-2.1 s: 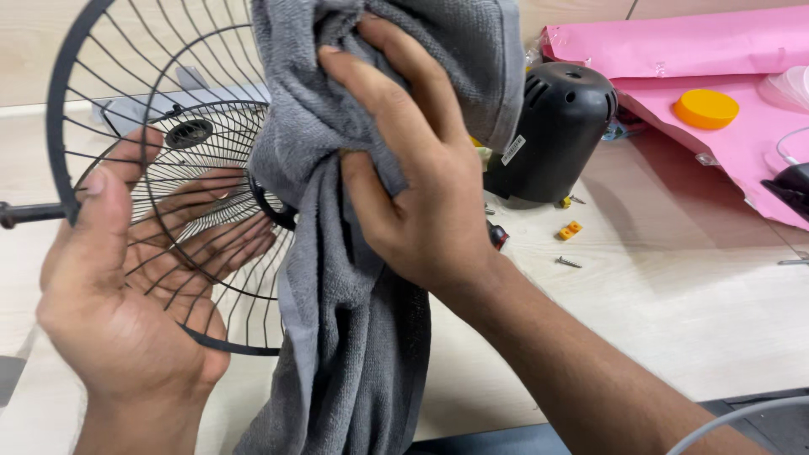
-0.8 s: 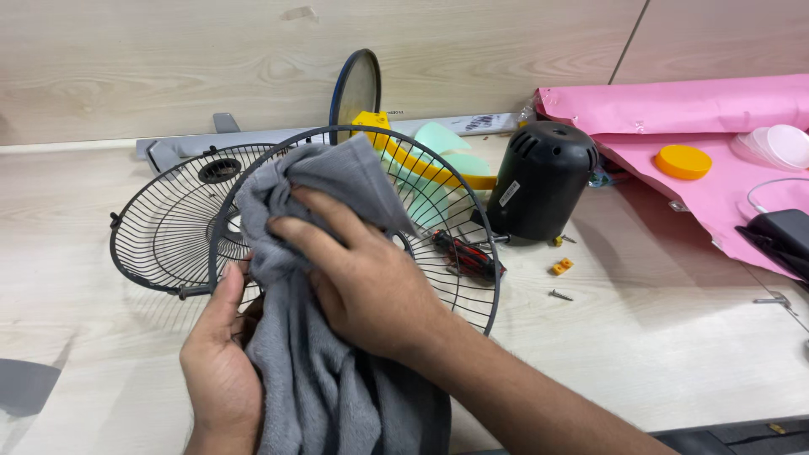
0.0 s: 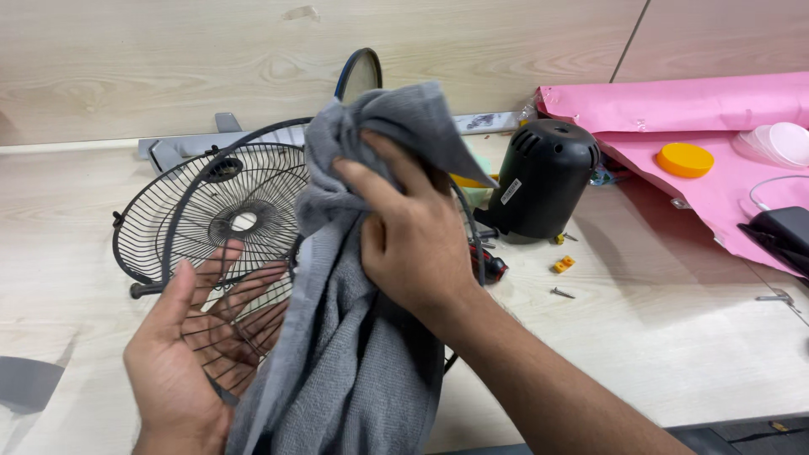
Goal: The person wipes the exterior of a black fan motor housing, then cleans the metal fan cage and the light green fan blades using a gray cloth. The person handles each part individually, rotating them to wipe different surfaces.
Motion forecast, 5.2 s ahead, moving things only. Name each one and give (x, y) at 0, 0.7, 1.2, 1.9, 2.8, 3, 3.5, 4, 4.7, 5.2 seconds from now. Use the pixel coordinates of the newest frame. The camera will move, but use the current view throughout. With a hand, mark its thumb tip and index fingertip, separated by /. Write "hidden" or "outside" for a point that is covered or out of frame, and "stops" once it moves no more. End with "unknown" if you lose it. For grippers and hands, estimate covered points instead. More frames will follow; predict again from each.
black wire fan cage with pegs: (316, 259) (378, 273) (381, 281) (395, 271) (353, 252) (315, 234) (367, 238) (362, 274) (271, 219) (294, 199)
gray cloth: (354, 278) (350, 266) (312, 291) (334, 306) (326, 280) (344, 302) (527, 253) (533, 314) (500, 314) (387, 280)
left hand: (182, 268)/(242, 256) (247, 231)/(289, 230) (242, 256)/(290, 247) (252, 250)/(300, 235) (199, 247)/(261, 229) (158, 227)/(218, 211) (292, 318)/(278, 206) (215, 438)/(225, 216) (108, 256)/(133, 225) (197, 251)/(203, 219)
right hand: (378, 217)/(340, 163) (363, 232)/(331, 164) (312, 317)/(274, 246) (326, 286)/(290, 209) (335, 316)/(307, 238) (373, 313)/(343, 282) (604, 138)/(525, 167) (550, 195)/(519, 210) (513, 178)/(484, 172) (352, 190)/(381, 93)

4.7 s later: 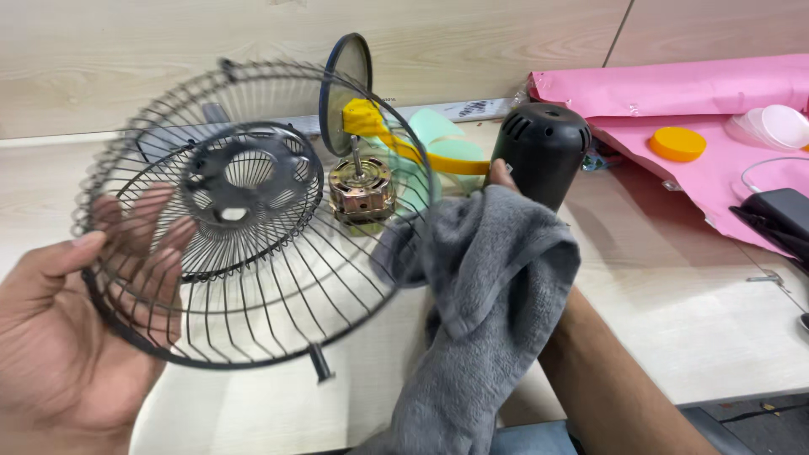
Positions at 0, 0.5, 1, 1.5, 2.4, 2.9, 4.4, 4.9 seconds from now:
black wire fan cage with pegs: (253, 209) (274, 187) (295, 189) (316, 204) (291, 212) (289, 194) (318, 245) (324, 246)
gray cloth: (480, 297) (362, 263) (338, 266) (323, 281) (363, 274) (277, 259) (293, 249) (239, 206)
left hand: (86, 246)/(111, 215) (175, 239)/(180, 208) (217, 249)/(215, 227) (204, 243)/(220, 216) (193, 259)/(200, 223) (158, 239)/(178, 215) (176, 258)/(218, 233) (162, 268)/(212, 234)
right hand: (489, 159)/(463, 157) (325, 173)/(351, 74) (342, 224)/(336, 162) (324, 287)/(283, 233) (363, 225)/(345, 172) (274, 322)/(239, 254) (282, 321)/(259, 257) (238, 287)/(198, 206)

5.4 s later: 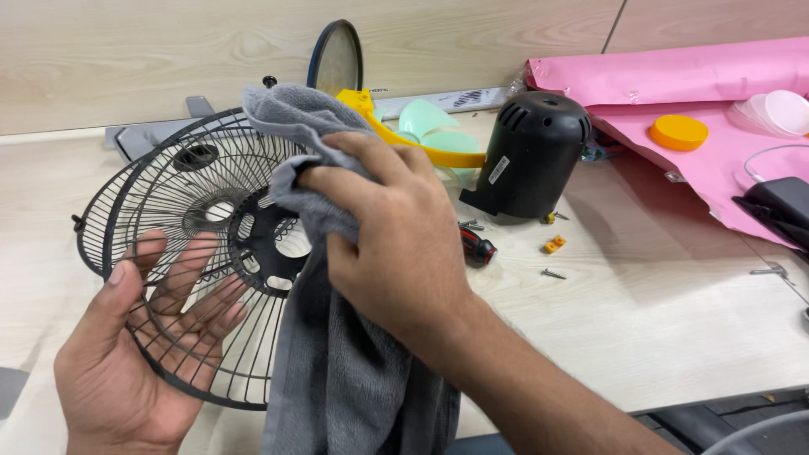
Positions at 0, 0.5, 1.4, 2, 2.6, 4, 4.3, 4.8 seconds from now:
black wire fan cage with pegs: (265, 253) (236, 189) (217, 157) (286, 108) (234, 84) (251, 123) (231, 137) (236, 149)
gray cloth: (348, 297) (327, 290) (400, 315) (389, 302) (386, 305) (327, 301) (397, 295) (400, 298)
left hand: (118, 274)/(157, 244) (80, 238)/(115, 226) (62, 219)/(99, 220) (231, 232)/(308, 215) (218, 217)/(202, 209) (231, 208)/(253, 189) (168, 225)/(166, 223) (6, 239)/(104, 235)
right hand: (339, 221)/(306, 173) (311, 327)/(288, 283) (415, 188)/(410, 187) (431, 163)/(392, 163) (445, 172)/(408, 181) (294, 268)/(293, 215) (416, 156)/(424, 140) (435, 175)/(402, 172)

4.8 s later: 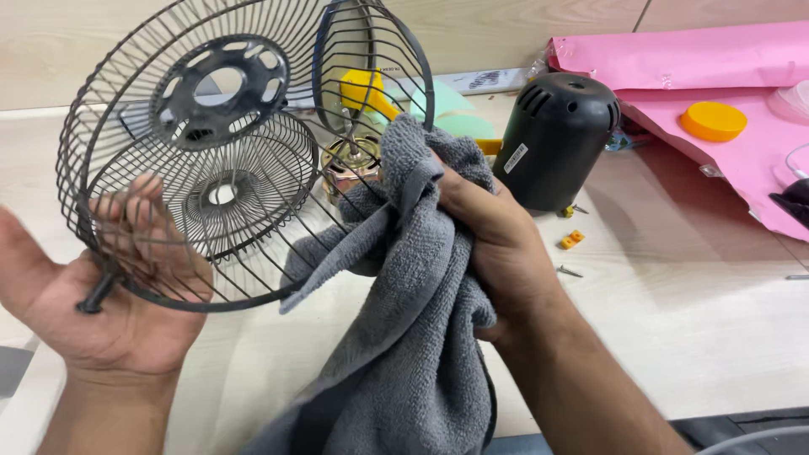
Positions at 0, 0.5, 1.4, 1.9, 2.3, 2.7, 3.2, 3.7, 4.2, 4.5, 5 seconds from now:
black wire fan cage with pegs: (234, 133) (238, 97) (176, 60) (246, 104) (238, 97) (300, 156) (271, 161) (280, 63) (243, 103) (162, 80) (174, 77)
gray cloth: (404, 297) (377, 318) (324, 316) (398, 301) (354, 334) (424, 287) (469, 295) (385, 294) (392, 301) (410, 283) (364, 324)
left hand: outside/(99, 220) (251, 198)/(223, 139) (210, 179)/(163, 117) (229, 231)/(214, 164) (228, 206)/(206, 151) (224, 280)/(235, 223) (125, 281)/(152, 242) (83, 161)/(217, 149) (180, 157)/(153, 122) (106, 164)/(98, 154) (121, 138)/(105, 131)
right hand: (447, 166)/(411, 161) (400, 204)/(380, 207) (336, 276)/(321, 227) (441, 176)/(450, 143) (362, 262)/(375, 214) (504, 151)/(467, 147) (577, 173)/(516, 170) (429, 180)/(384, 174) (398, 208)/(382, 195) (432, 184)/(412, 176) (319, 257)/(316, 197)

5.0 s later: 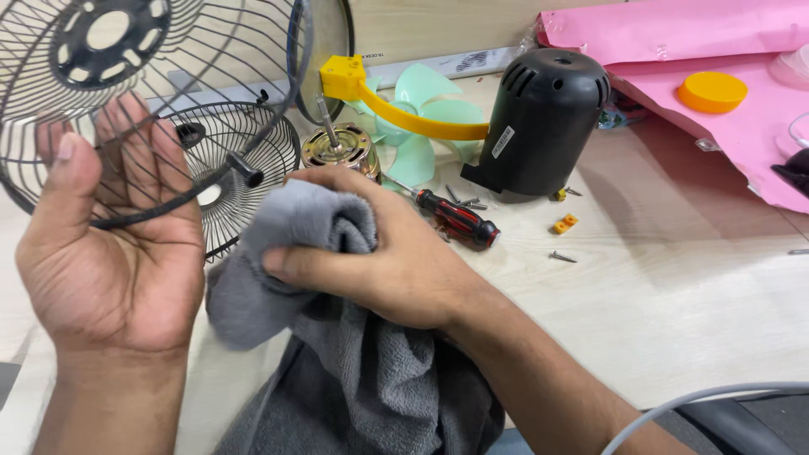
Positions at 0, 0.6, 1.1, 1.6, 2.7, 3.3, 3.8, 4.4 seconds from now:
black wire fan cage with pegs: (126, 76) (105, 81) (198, 133) (219, 140) (201, 138) (114, 128) (187, 135) (195, 179)
gray cloth: (341, 329) (281, 371) (400, 273) (358, 303) (377, 299) (332, 309) (381, 300) (412, 270)
left hand: (74, 144)/(56, 137) (80, 141)/(44, 133) (96, 233)/(92, 195) (171, 215)/(121, 133) (145, 289)/(102, 180) (40, 252)/(41, 190) (166, 252)/(179, 187) (213, 263)/(215, 203)
right hand: (287, 261)/(286, 196) (207, 345)/(203, 324) (474, 78)/(470, 76) (344, 190)/(362, 151) (415, 163)/(419, 109) (340, 248)/(335, 211) (405, 218)/(400, 207) (467, 208)/(458, 191)

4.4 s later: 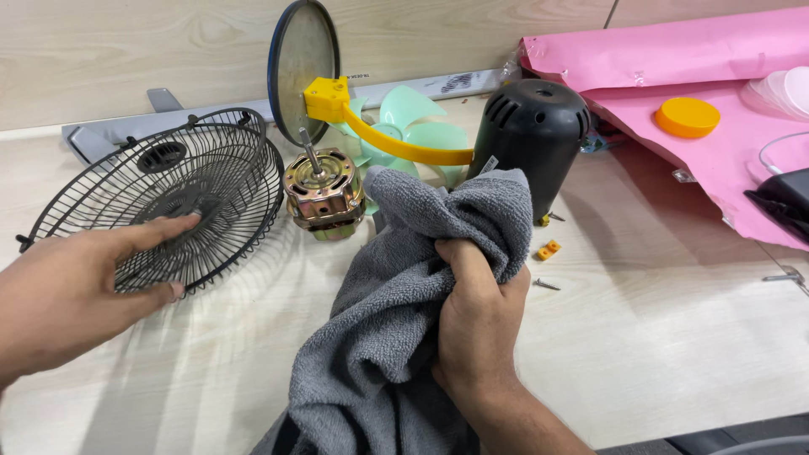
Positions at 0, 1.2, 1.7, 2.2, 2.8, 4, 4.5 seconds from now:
black wire fan cage with pegs: (164, 202) (155, 224) stops
gray cloth: (392, 303) (426, 281) (420, 284) (415, 288) (397, 288) (343, 345) (289, 307)
light green fan blades: (398, 136) (415, 118) (411, 108) (444, 97) (405, 47) (249, 248) (228, 242)
yellow fan stand with round black base: (327, 100) (327, 100) (330, 100) (329, 100) (310, 118) stops
left hand: (182, 291)/(186, 226) (425, 176)/(413, 164) (419, 171)/(408, 162) (426, 120)/(430, 98) (313, 22)/(344, 27) (153, 356)/(226, 256) (192, 327)/(237, 281)
right hand: (448, 239)/(439, 221) (488, 238)/(480, 217) (485, 238)/(475, 219) (473, 234)/(463, 217) (465, 224)/(452, 210) (365, 231)/(364, 196) (225, 345)/(191, 302)

